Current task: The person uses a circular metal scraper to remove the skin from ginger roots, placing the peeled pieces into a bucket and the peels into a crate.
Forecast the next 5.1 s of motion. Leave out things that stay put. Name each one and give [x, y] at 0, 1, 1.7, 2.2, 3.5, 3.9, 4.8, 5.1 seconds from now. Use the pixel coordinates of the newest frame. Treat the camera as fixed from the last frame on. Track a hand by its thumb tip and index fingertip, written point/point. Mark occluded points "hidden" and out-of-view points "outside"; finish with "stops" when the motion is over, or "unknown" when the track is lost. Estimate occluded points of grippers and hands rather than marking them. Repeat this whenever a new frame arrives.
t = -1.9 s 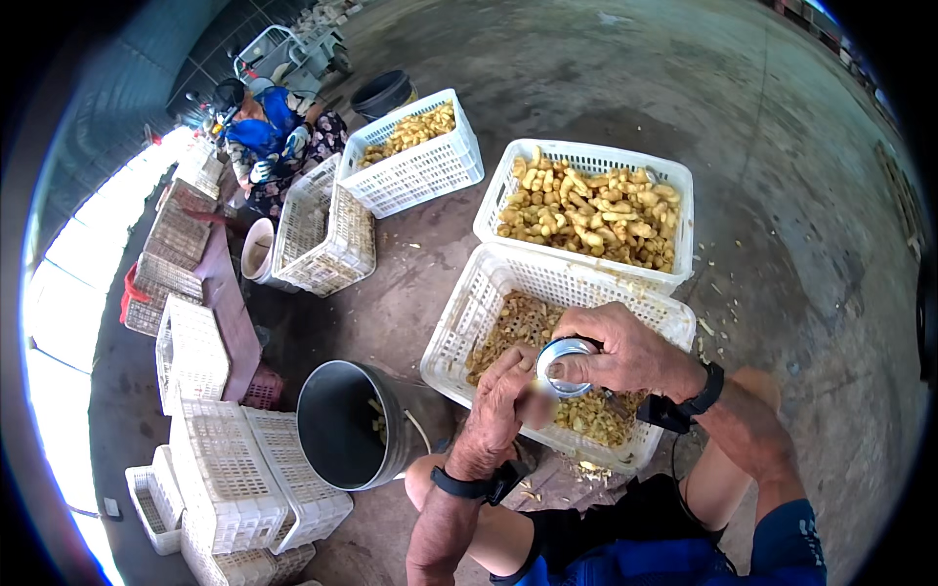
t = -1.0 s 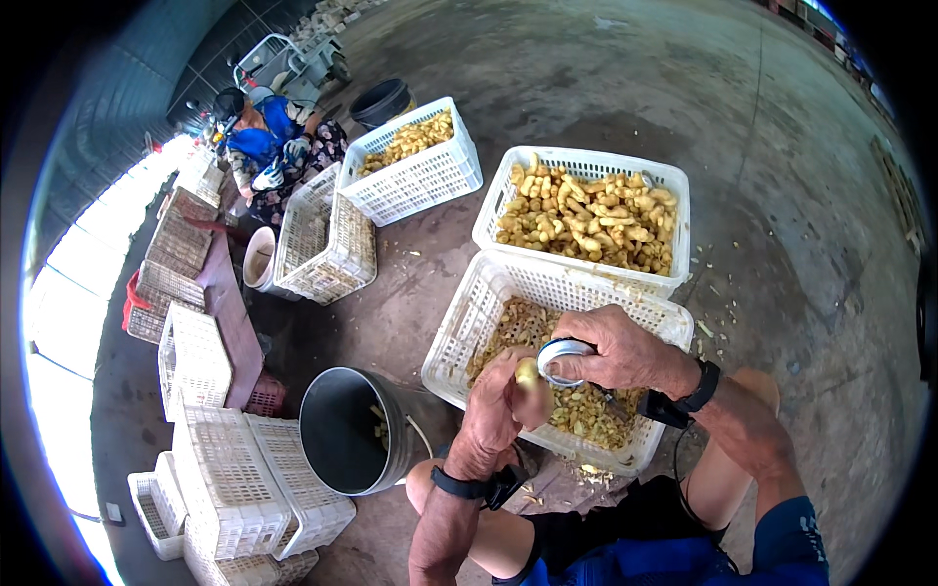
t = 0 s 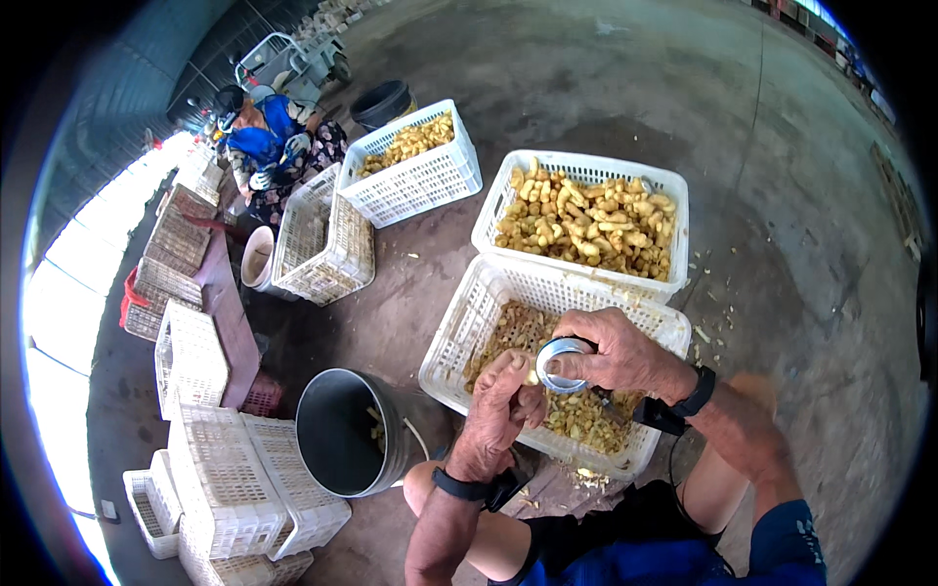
circular metal scraper: [564, 365] [560, 375] [581, 366] [566, 364] [582, 357] [561, 375] [577, 361] [573, 368]
small ginger piece: [532, 377] [524, 388] [513, 389] [524, 371] [509, 390] [521, 381] [519, 382] [533, 387]
left hand: [515, 357]/[538, 366] [515, 375]/[530, 363] [502, 395]/[516, 368] [535, 390]/[515, 358] [523, 401]/[504, 376] [528, 396]/[524, 366] [519, 400]/[509, 372] [542, 403]/[527, 380]
right hand: [551, 372]/[560, 350] [549, 388]/[552, 362] [575, 358]/[570, 356] [565, 348]/[555, 358] [560, 365]/[570, 340] [549, 375]/[552, 367] [563, 361]/[567, 350] [556, 369]/[567, 358]

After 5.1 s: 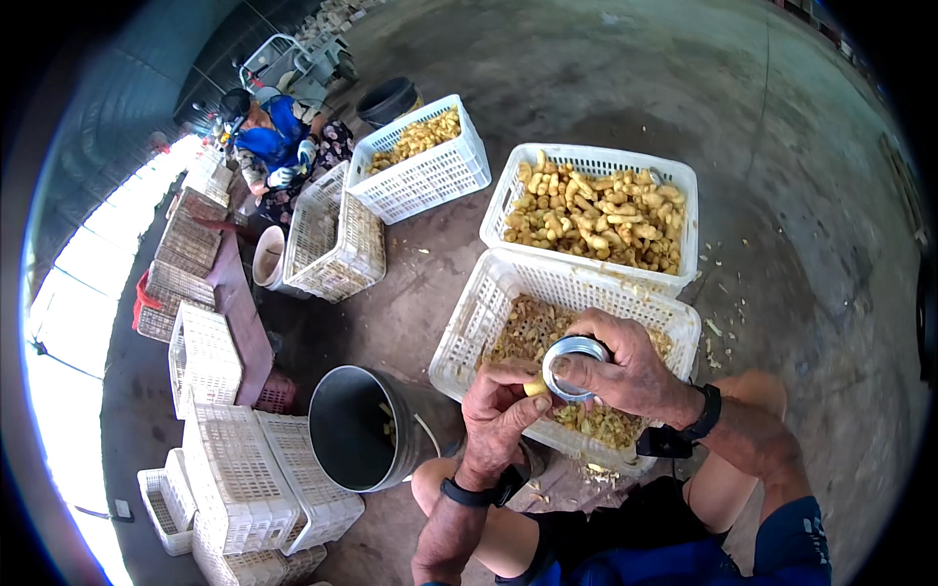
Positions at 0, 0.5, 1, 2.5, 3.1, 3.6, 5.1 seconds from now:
circular metal scraper: [575, 368] [572, 373] [581, 395] [664, 483] [656, 481] [638, 484] [637, 501]
small ginger piece: [535, 387] [530, 383] [543, 410] [566, 520] [610, 485] [603, 473] [598, 528]
left hand: [544, 402]/[529, 380] [538, 396]/[520, 374] [548, 425]/[537, 402] [558, 536]/[554, 504] [590, 475]/[612, 460] [604, 487]/[609, 446] [606, 547]/[607, 514]
right hand: [557, 369]/[568, 357] [561, 370]/[560, 367] [567, 410]/[572, 382] [649, 500]/[647, 470] [645, 494]/[640, 464] [624, 503]/[623, 475] [625, 527]/[621, 496]

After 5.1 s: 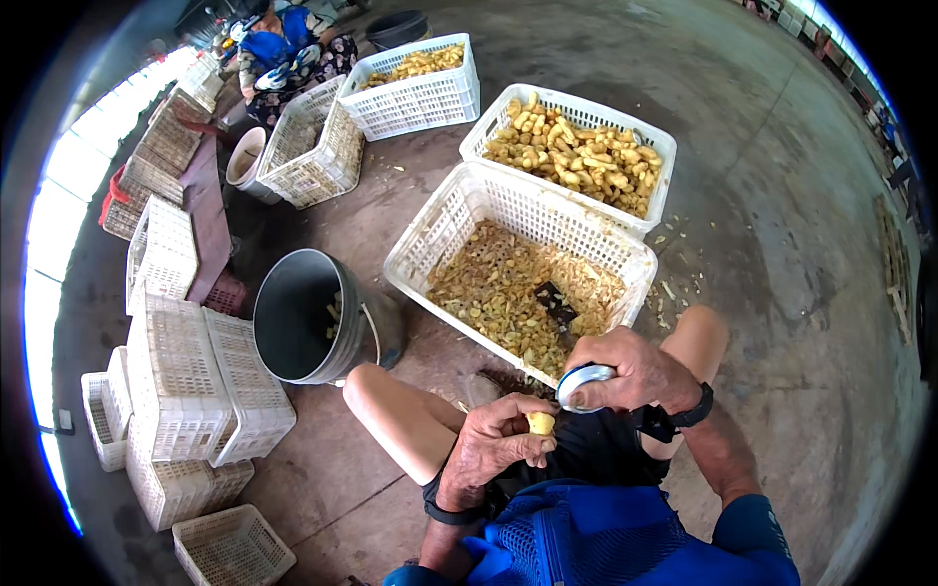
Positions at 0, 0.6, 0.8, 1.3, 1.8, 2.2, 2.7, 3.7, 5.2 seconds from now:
circular metal scraper: [586, 387] [574, 402] [605, 361] [557, 401] [563, 390] [553, 403] [582, 376] [554, 388] [549, 435]
small ginger piece: [541, 422] [546, 418] [523, 435] [527, 420] [529, 416] [521, 417] [522, 426] [503, 422] [521, 449]
left hand: [548, 445]/[551, 409] [560, 436]/[550, 416] [534, 457]/[526, 427] [543, 442]/[544, 406] [528, 435]/[542, 408] [521, 434]/[529, 401] [525, 443]/[529, 417] [502, 432]/[508, 416] [532, 468]/[528, 444]
right hand: [573, 411]/[569, 382] [562, 419]/[557, 393] [582, 379]/[584, 359] [546, 416]/[541, 393] [551, 407]/[550, 380] [541, 423]/[539, 396] [559, 398]/[567, 372] [538, 401]/[542, 378] [540, 458]/[536, 430]

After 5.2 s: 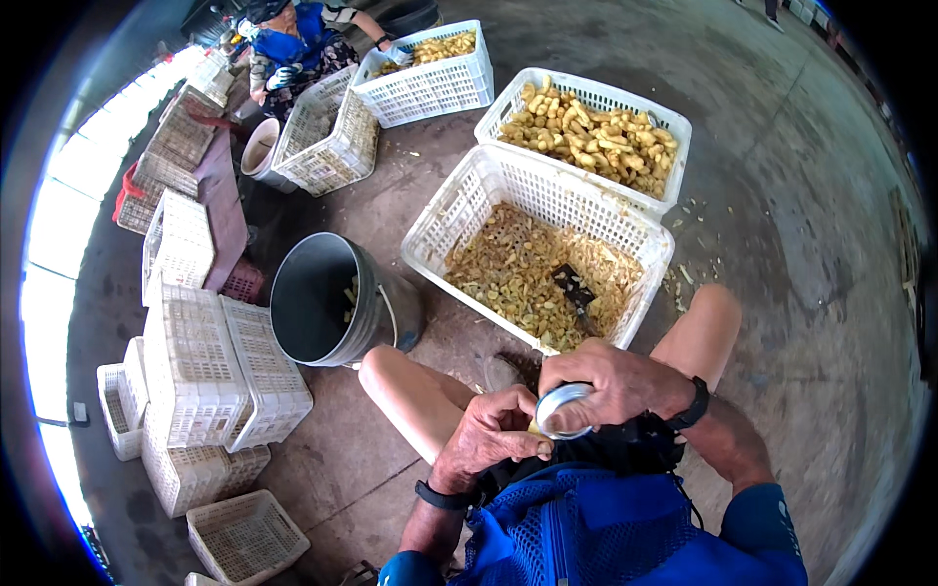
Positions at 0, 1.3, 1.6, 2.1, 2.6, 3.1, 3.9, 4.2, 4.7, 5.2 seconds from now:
circular metal scraper: [564, 410] [561, 404] [575, 378] [573, 389] [579, 379] [567, 386] [577, 383] [585, 379] [595, 373] [590, 392]
small ginger piece: [536, 426] [531, 423] [522, 406] [535, 408] [527, 398] [530, 388] [536, 386] [539, 400] [538, 416] [547, 421]
left hand: [547, 447]/[543, 422] [543, 441]/[534, 415] [506, 412]/[528, 388] [520, 398]/[545, 398] [504, 386]/[538, 380] [508, 373]/[538, 376] [519, 382]/[540, 375] [521, 390]/[542, 391] [519, 408]/[540, 416] [533, 407]/[545, 420]
right hand: [554, 433]/[551, 406] [548, 425]/[548, 400] [559, 392]/[563, 370] [557, 400]/[559, 378] [562, 384]/[563, 372] [553, 397]/[558, 375] [564, 382]/[563, 374] [567, 389]/[566, 371] [578, 382]/[581, 374] [573, 406]/[573, 389]

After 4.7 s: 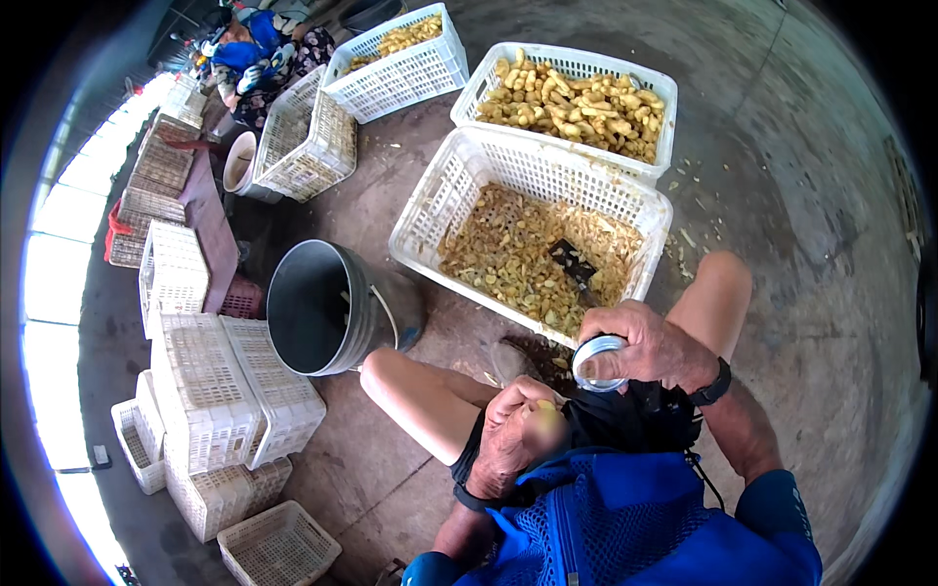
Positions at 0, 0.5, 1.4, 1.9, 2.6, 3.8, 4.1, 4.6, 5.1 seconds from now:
circular metal scraper: [601, 362] [596, 384] [589, 386] [585, 373] [607, 373] [597, 382] [600, 385] [597, 401] [603, 406]
small ginger piece: [545, 410] [556, 413] [550, 398] [545, 397] [553, 408] [557, 404] [555, 412] [554, 420] [565, 434]
left hand: [523, 404]/[548, 409] [539, 401]/[554, 412] [534, 401]/[545, 388] [522, 381]/[553, 382] [536, 386]/[562, 398] [553, 420]/[558, 388] [563, 431]/[553, 397] [568, 437]/[556, 405] [586, 469]/[569, 422]
right hand: [583, 374]/[586, 363] [578, 402]/[578, 380] [573, 393]/[576, 373] [568, 394]/[571, 368] [596, 396]/[597, 368] [586, 405]/[584, 373] [588, 409]/[585, 376] [586, 421]/[584, 391] [593, 428]/[585, 398]

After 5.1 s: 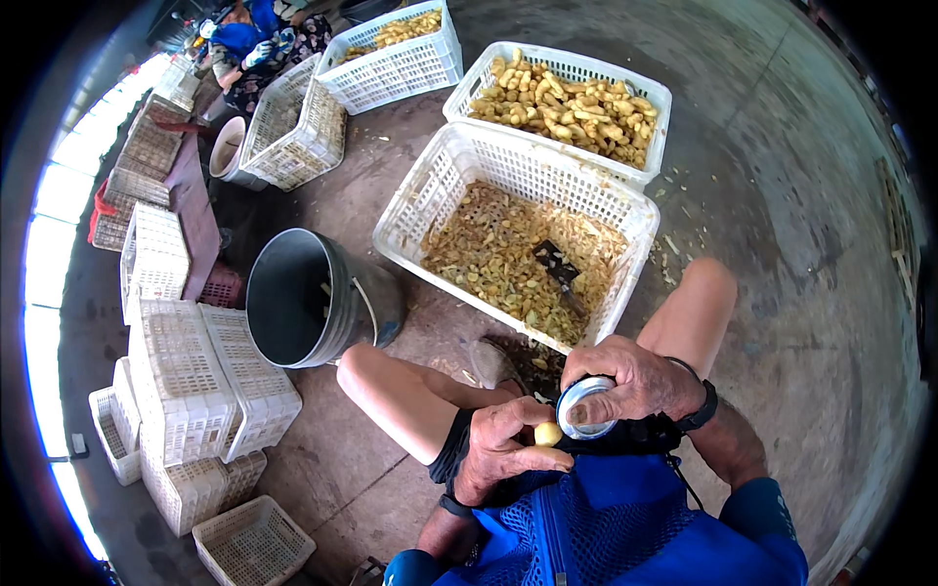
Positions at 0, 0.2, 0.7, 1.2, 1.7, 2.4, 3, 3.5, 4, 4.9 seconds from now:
circular metal scraper: [588, 406] [586, 413] [576, 424] [581, 419] [588, 404] [574, 432] [572, 416] [557, 422] [567, 400] [567, 401]
small ginger piece: [547, 434] [549, 435] [537, 441] [535, 443] [533, 452] [530, 446] [522, 447] [516, 431] [518, 436] [524, 429]
left hand: [568, 469]/[551, 421] [573, 468]/[556, 421] [560, 485]/[545, 428] [551, 490]/[538, 431] [561, 497]/[541, 437] [559, 486]/[538, 428] [549, 493]/[527, 434] [491, 436]/[527, 426] [488, 428]/[527, 438] [503, 416]/[526, 432]
right hand: [578, 428]/[569, 397] [576, 434]/[567, 406] [567, 444]/[561, 413] [565, 436]/[565, 409] [568, 420]/[572, 401] [556, 457]/[557, 426] [553, 445]/[562, 420] [540, 447]/[545, 420] [547, 427]/[554, 398] [543, 425]/[545, 404]

